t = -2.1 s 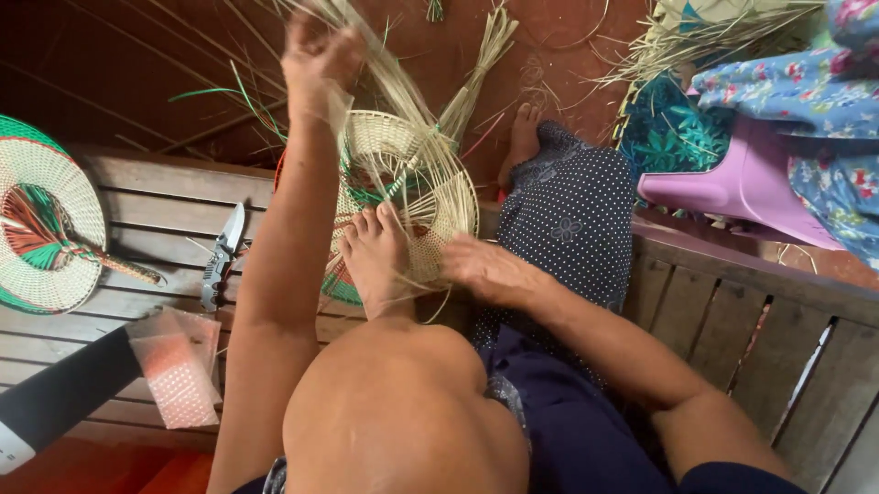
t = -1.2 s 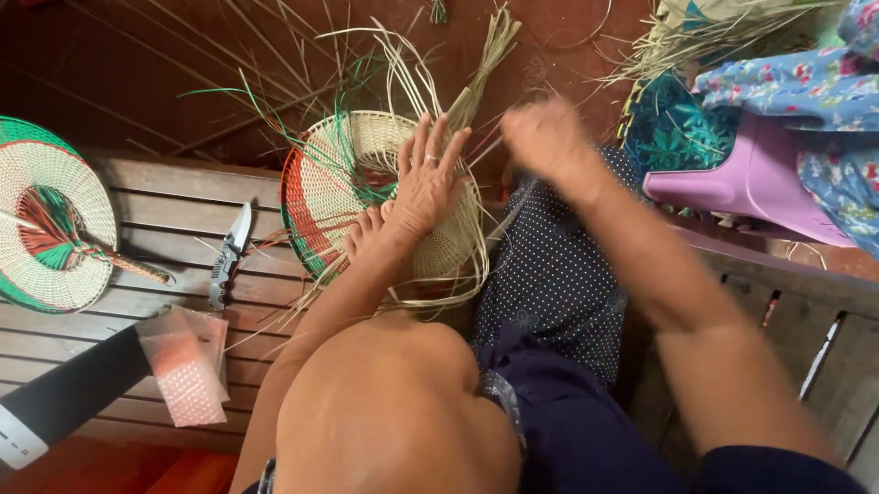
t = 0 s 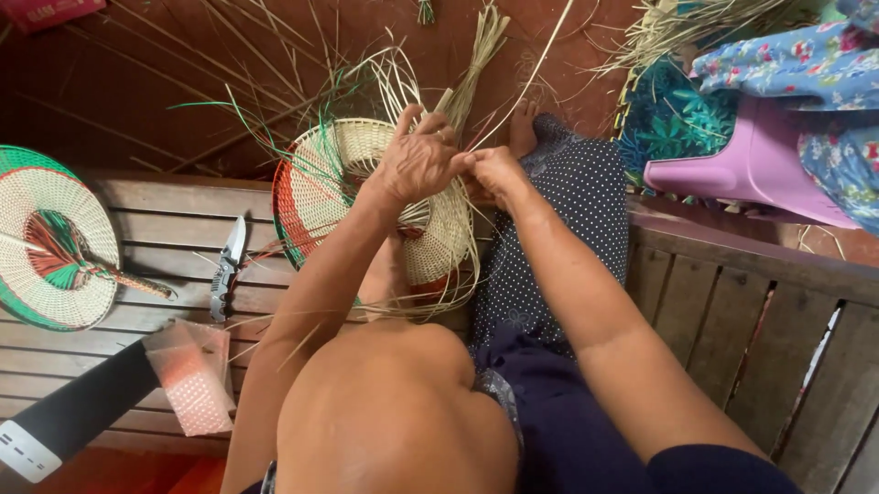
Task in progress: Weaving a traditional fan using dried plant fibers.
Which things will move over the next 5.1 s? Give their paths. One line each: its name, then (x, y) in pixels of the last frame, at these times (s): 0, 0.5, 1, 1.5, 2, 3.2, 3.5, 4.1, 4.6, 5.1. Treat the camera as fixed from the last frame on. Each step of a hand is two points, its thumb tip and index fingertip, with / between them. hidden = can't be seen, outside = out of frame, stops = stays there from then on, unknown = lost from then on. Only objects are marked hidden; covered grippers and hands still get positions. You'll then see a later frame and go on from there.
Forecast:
left hand: (469, 159)/(446, 165) (452, 161)/(448, 165) (450, 170)/(438, 173) (505, 142)/(507, 139) (484, 157)/(456, 146) (480, 157)/(452, 150) (476, 150)/(440, 148) (459, 156)/(438, 172) (484, 118)/(517, 127) (477, 141)/(462, 114)
right hand: (464, 162)/(459, 162) (452, 162)/(470, 173) (457, 167)/(453, 166) (456, 136)/(449, 124) (464, 159)/(456, 157) (462, 156)/(451, 161) (449, 158)/(448, 158) (456, 161)/(452, 159) (457, 159)/(459, 161) (448, 152)/(448, 159)

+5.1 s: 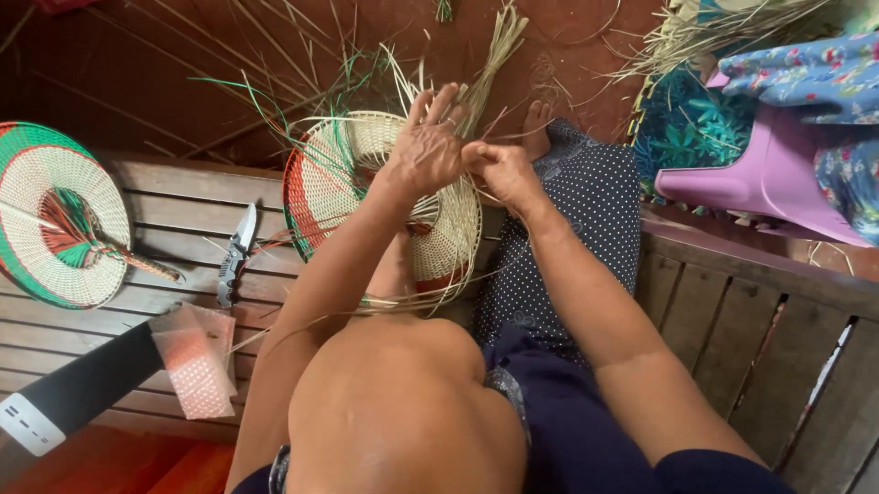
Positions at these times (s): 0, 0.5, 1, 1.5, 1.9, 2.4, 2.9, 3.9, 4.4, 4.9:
left hand: (490, 144)/(476, 116) (472, 159)/(451, 166) (482, 156)/(466, 160) (473, 145)/(467, 149) (470, 160)/(454, 179) (280, 102)/(227, 56) (434, 186)/(429, 184) (408, 200)/(421, 203) (343, 216)/(343, 215) (353, 266)/(354, 260)
right hand: (461, 154)/(460, 160) (467, 166)/(463, 162) (472, 166)/(457, 162) (450, 151)/(457, 159) (461, 164)/(457, 169) (454, 181)/(455, 170) (454, 179)/(451, 153) (461, 168)/(458, 160) (459, 168)/(458, 160) (454, 170)/(455, 159)

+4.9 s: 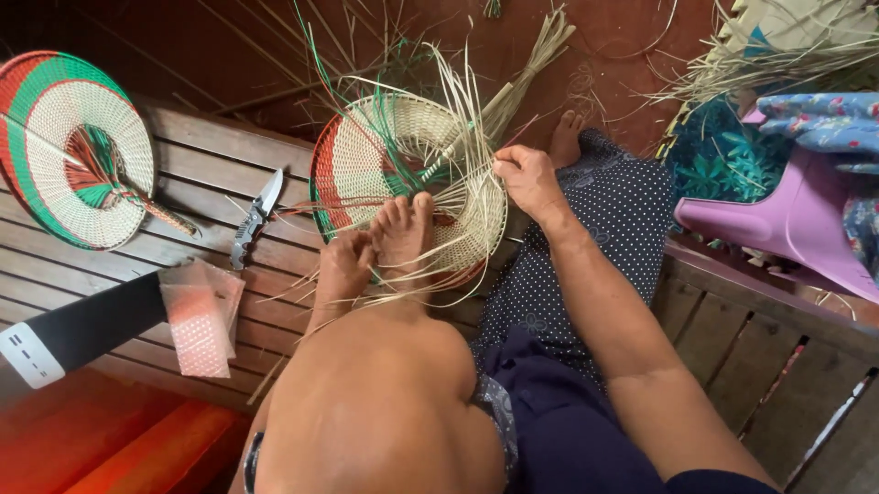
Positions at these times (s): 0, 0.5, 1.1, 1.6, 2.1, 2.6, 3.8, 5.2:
left hand: (372, 247)/(374, 241) (463, 175)/(459, 170) (467, 180)/(464, 173) (468, 177)/(465, 166) (479, 184)/(476, 164) (468, 172)/(465, 164) (484, 173)/(476, 159) (489, 171)/(484, 152)
right hand: (489, 166)/(491, 155) (486, 197)/(487, 155) (468, 77)/(468, 77) (470, 184)/(481, 179) (460, 159)/(482, 156) (474, 184)/(489, 182) (480, 173)/(496, 171) (486, 169)/(496, 171)

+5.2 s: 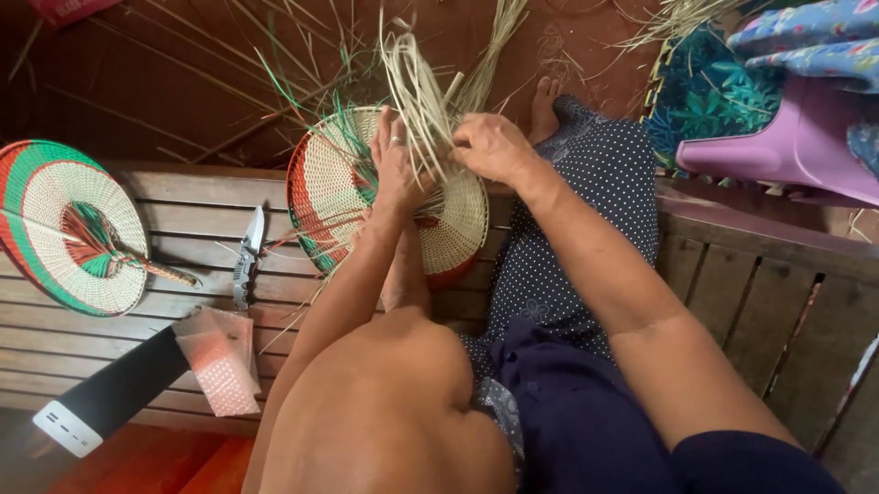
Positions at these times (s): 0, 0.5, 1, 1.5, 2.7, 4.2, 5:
right hand: (451, 160)/(463, 159) (448, 142)/(452, 144) (449, 157)/(451, 159) (457, 178)/(456, 171) (455, 167)/(448, 131) (462, 159)/(442, 138) (449, 156)/(450, 147)

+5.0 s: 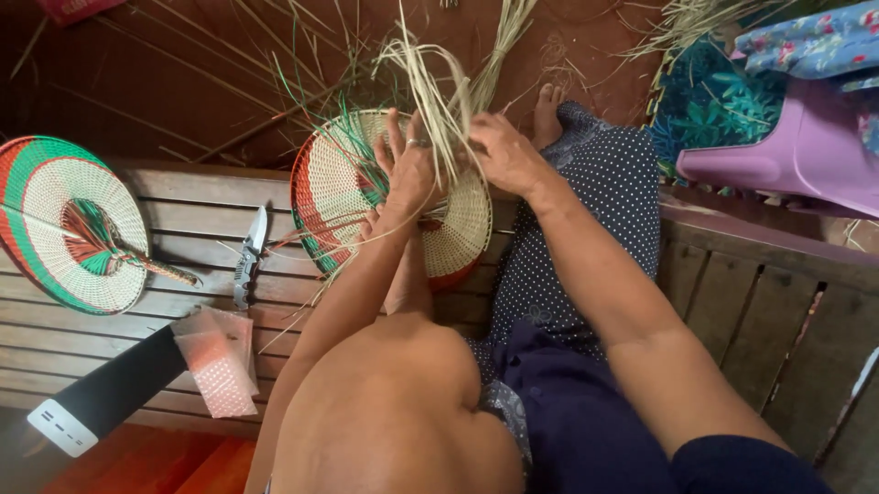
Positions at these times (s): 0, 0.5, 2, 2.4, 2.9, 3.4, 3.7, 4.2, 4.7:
left hand: (448, 162)/(446, 145) (463, 160)/(445, 149) (460, 154)/(453, 153) (462, 154)/(456, 142) (456, 159)/(453, 148) (443, 153)/(447, 134) (444, 131)/(434, 119) (366, 81)/(356, 44) (358, 68)/(342, 47)
right hand: (457, 160)/(458, 150) (457, 156)/(464, 154) (462, 161)/(459, 157) (454, 140)/(448, 140) (457, 142)/(454, 142) (474, 200)/(452, 161) (437, 176)/(442, 132) (455, 169)/(441, 88) (483, 163)/(523, 80)

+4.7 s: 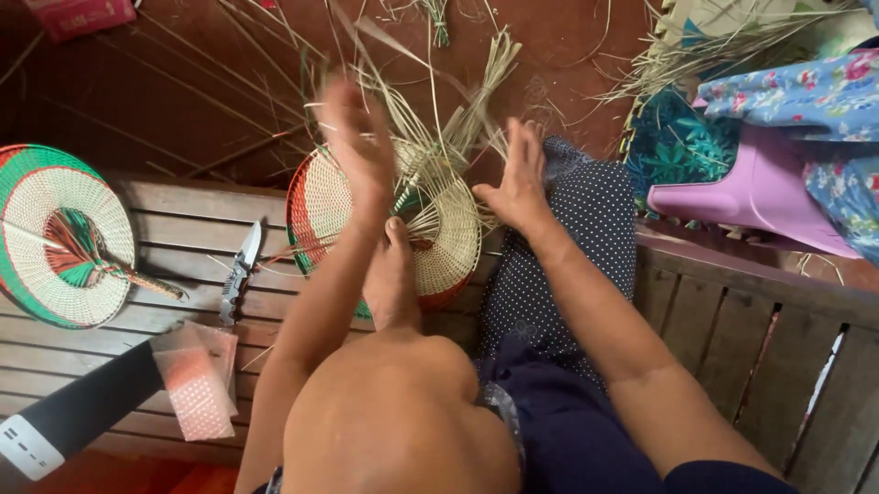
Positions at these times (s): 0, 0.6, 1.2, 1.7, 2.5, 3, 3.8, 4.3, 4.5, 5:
left hand: (364, 97)/(352, 77) (442, 174)/(456, 140) (464, 196)/(456, 138) (462, 198)/(455, 158) (483, 274)/(489, 233) (458, 166)/(469, 170) (464, 166)/(452, 158) (460, 172)/(445, 177) (480, 160)/(468, 165) (486, 164)/(462, 165)
right hand: (475, 188)/(513, 115) (466, 196)/(459, 181) (489, 78)/(489, 101) (451, 171)/(449, 165) (470, 159)/(470, 160) (469, 168)/(465, 170) (465, 168)/(456, 165) (458, 172)/(451, 165) (456, 181)/(459, 169) (470, 164)/(465, 161)

